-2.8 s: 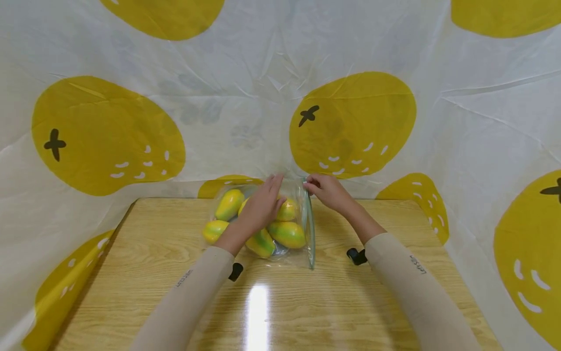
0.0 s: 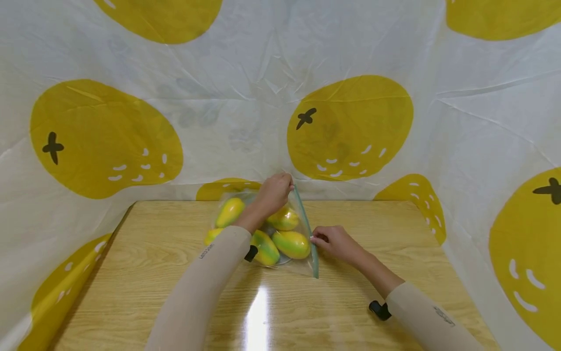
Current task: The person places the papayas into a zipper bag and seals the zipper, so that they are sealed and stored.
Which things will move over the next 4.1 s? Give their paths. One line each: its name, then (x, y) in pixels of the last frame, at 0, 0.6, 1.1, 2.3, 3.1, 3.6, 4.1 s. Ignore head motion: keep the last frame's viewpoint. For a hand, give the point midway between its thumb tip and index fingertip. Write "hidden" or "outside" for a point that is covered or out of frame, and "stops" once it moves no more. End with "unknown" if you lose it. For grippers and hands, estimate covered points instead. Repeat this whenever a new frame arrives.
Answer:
clear zipper bag of papayas: (262, 230) (266, 233) (267, 232) (269, 234) (267, 237) (276, 236) (292, 235)
left hand: (298, 188) (302, 186) (302, 183) (259, 203) (238, 233) (247, 233) (262, 231)
right hand: (317, 243) (327, 263) (332, 273) (328, 240) (305, 229) (315, 230) (330, 229)

